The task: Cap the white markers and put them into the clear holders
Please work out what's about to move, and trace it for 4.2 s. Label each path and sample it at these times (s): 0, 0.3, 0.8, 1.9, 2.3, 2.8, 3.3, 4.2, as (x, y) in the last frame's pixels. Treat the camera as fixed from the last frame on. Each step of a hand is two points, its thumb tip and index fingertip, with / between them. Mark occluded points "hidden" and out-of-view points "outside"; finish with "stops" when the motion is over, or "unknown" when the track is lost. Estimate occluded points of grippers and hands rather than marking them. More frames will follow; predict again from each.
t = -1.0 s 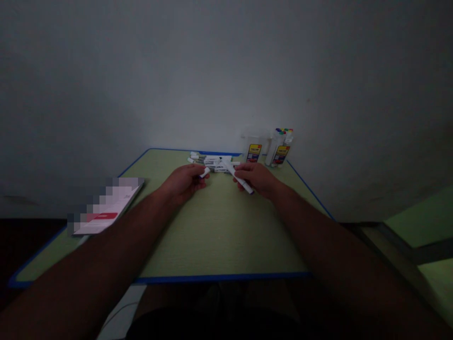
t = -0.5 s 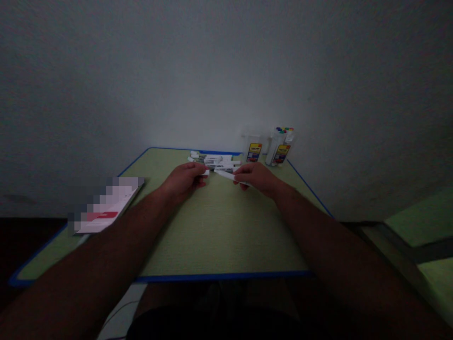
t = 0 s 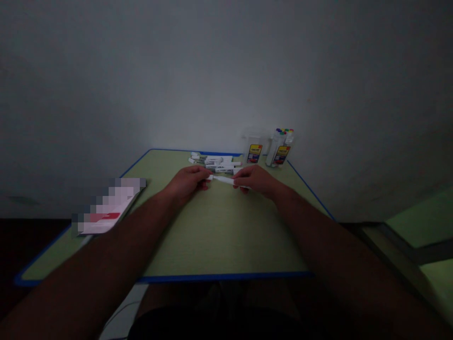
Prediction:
white marker with purple end: (229, 180) (229, 182) (227, 183) (226, 170) (222, 174) (224, 172) (227, 175) (222, 176)
left hand: (211, 174)/(211, 175) (213, 177)/(214, 177) (216, 180)/(216, 180) (209, 176)/(209, 173) (208, 179)/(210, 174) (215, 173)/(209, 166) (220, 176)/(216, 167) (214, 178)/(213, 176)
right hand: (234, 184)/(233, 184) (233, 185)/(232, 186) (232, 186)/(229, 184) (232, 172)/(237, 164) (226, 180)/(229, 169) (237, 179)/(236, 174) (235, 181)/(235, 177) (233, 177)/(234, 174)

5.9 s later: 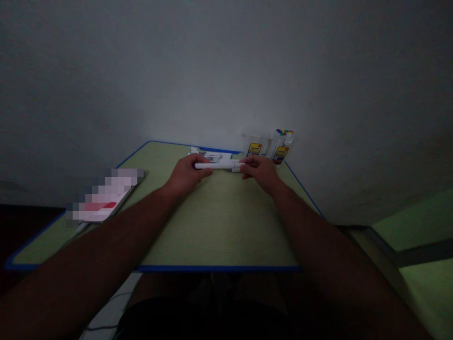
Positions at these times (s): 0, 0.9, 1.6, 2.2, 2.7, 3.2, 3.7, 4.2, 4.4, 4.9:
white marker with purple end: (219, 166) (222, 162) (222, 162) (220, 163) (219, 162) (214, 164) (207, 163) (212, 168) (215, 170) (220, 172)
white cap with purple end: (200, 166) (202, 161) (203, 160) (202, 161) (201, 157) (195, 155) (192, 147) (224, 151) (230, 159) (236, 166)
left hand: (213, 171)/(208, 166) (206, 163)/(202, 161) (203, 163)/(203, 161) (203, 161)/(203, 161) (207, 164)/(205, 158) (214, 168)/(212, 165) (212, 160)/(210, 163) (216, 166)/(213, 173) (217, 171)/(214, 179) (216, 171)/(216, 175)
right hand: (237, 167)/(240, 164) (239, 167)/(243, 163) (239, 166)/(243, 165) (239, 164)/(242, 166) (238, 170)/(241, 167) (233, 177)/(233, 173) (232, 174)/(231, 172) (232, 168)/(234, 169) (233, 165)/(234, 166) (235, 166)/(237, 164)

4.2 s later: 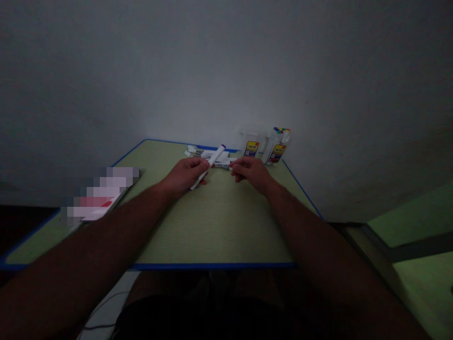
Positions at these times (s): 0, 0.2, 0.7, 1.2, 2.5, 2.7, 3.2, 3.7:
white marker with purple end: (208, 166) (212, 168) (217, 170) (223, 161) (223, 161) (223, 162) (222, 162) (226, 158)
white cap with purple end: (221, 149) (227, 157) (233, 165) (242, 159) (242, 160) (241, 162) (240, 161) (246, 154)
left hand: (212, 164)/(209, 172) (214, 169)/(210, 177) (213, 170)/(212, 174) (200, 163)/(202, 161) (202, 164)/(200, 160) (201, 165)/(199, 159) (202, 166)/(200, 159) (206, 164)/(202, 159)
right hand: (228, 166)/(231, 167) (229, 163)/(231, 164) (232, 164)/(233, 163) (241, 158)/(245, 157) (243, 161)/(244, 156) (241, 160)/(244, 157) (240, 162)/(243, 160) (245, 154)/(248, 152)

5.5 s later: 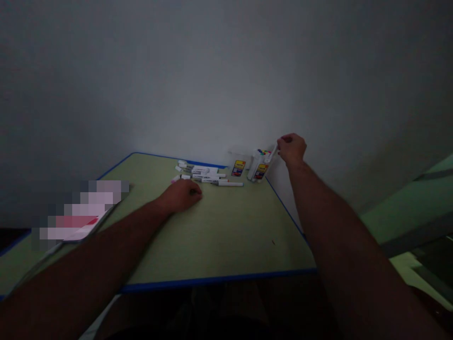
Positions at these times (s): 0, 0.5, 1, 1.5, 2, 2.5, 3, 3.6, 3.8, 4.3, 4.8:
white marker with purple end: (271, 157) (264, 165) stops
white cap with purple end: (277, 146) (269, 155) stops
left hand: (200, 195)/(200, 196) (201, 195)/(201, 196) (201, 196)/(201, 196) (200, 196)/(201, 195) (189, 183)/(190, 184) (170, 175)/(174, 173) (171, 175)/(175, 173) (172, 175)/(176, 173) (172, 174)/(176, 173) (175, 175)/(179, 175) (177, 176)/(180, 175)
right hand: (279, 140)/(278, 139) (271, 152)/(272, 152) (274, 149)/(273, 149) (242, 166)/(243, 176) (238, 175)/(234, 176) (232, 186)/(228, 180) (230, 191)/(227, 181) (228, 192)/(224, 185) (227, 193)/(224, 185) (227, 191)/(223, 186) (227, 184)/(222, 180)

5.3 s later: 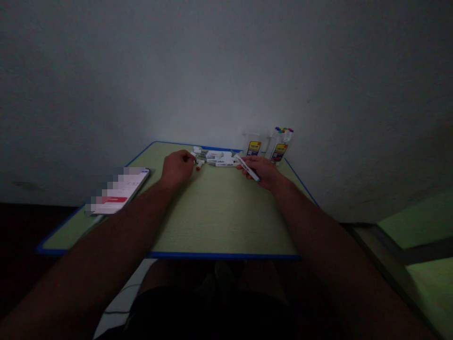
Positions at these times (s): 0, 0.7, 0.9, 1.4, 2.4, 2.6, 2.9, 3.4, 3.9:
left hand: (191, 160)/(195, 159) (200, 163)/(200, 165) (207, 155)/(207, 156) (220, 157)/(218, 152) (210, 166)/(214, 162) stops
right hand: (244, 164)/(239, 161) (239, 169)/(238, 167) (239, 169)/(239, 165) (239, 167)/(240, 163) (233, 164)/(232, 161) (233, 165)/(232, 163) (234, 163)/(234, 164) (233, 163)/(233, 162) (232, 166)/(233, 162)

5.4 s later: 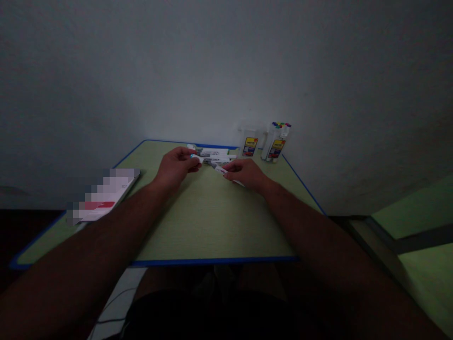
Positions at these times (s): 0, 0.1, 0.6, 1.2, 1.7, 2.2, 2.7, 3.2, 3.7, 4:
white marker with light blue end: (226, 173) (227, 173) (236, 170) stops
left hand: (200, 160)/(196, 154) (201, 160)/(197, 155) (201, 164)/(199, 159) (201, 167)/(203, 161) stops
right hand: (224, 176)/(221, 171) (224, 177)/(221, 171) (230, 165)/(228, 155) (228, 161)/(226, 162) (227, 161)/(226, 162) (227, 161)/(226, 161) (228, 163)/(225, 160) (228, 162)/(224, 159) (226, 162)/(230, 158) (225, 163)/(229, 160)

